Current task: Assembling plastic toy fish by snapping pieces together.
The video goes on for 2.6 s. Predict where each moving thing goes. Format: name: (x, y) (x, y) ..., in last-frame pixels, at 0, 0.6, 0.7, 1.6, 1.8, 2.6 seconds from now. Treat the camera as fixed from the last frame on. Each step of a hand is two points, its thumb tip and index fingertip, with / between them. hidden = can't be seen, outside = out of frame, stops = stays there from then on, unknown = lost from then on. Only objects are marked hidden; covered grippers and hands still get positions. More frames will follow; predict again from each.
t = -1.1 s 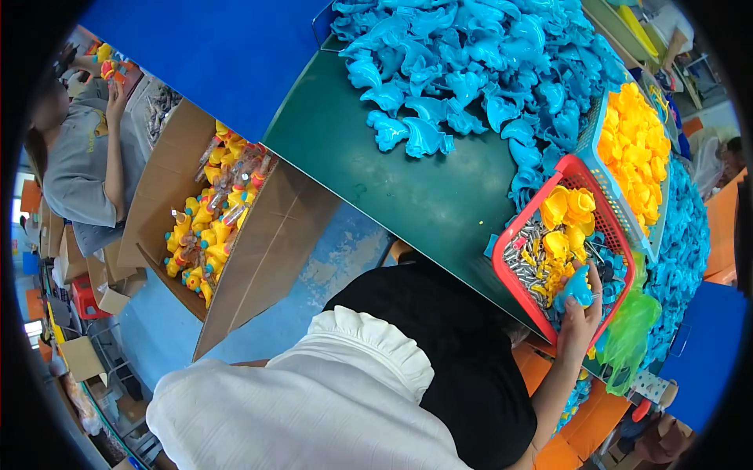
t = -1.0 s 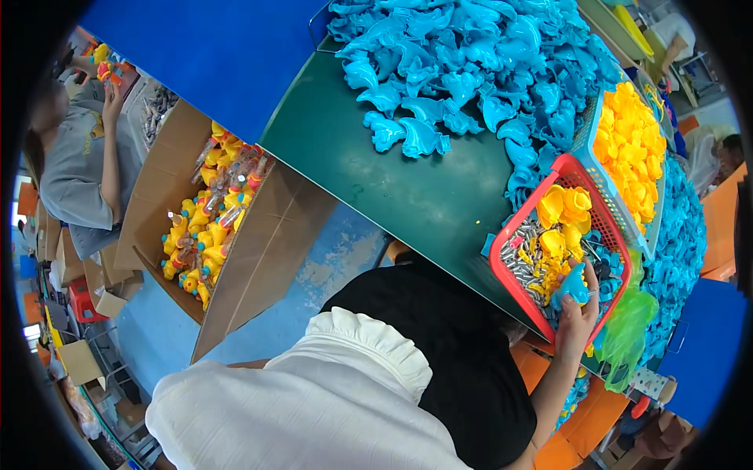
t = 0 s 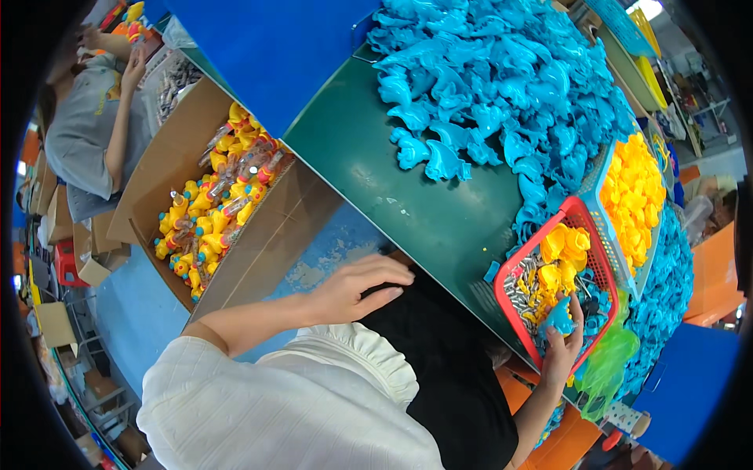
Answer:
blue plastic toy fish with yellow trim: (559, 320) (566, 322) (570, 324) (582, 307) (584, 304) (575, 304)
left hand: (393, 290)/(406, 281) (457, 318)/(470, 310) (461, 321)/(475, 311) (570, 332)/(591, 283) (578, 317)/(594, 281) (558, 326)/(589, 284)
right hand: (550, 329)/(573, 295) (551, 326)/(584, 300) (555, 326)/(589, 300) (554, 311)/(613, 296) (570, 324)/(605, 302) (568, 329)/(595, 301)

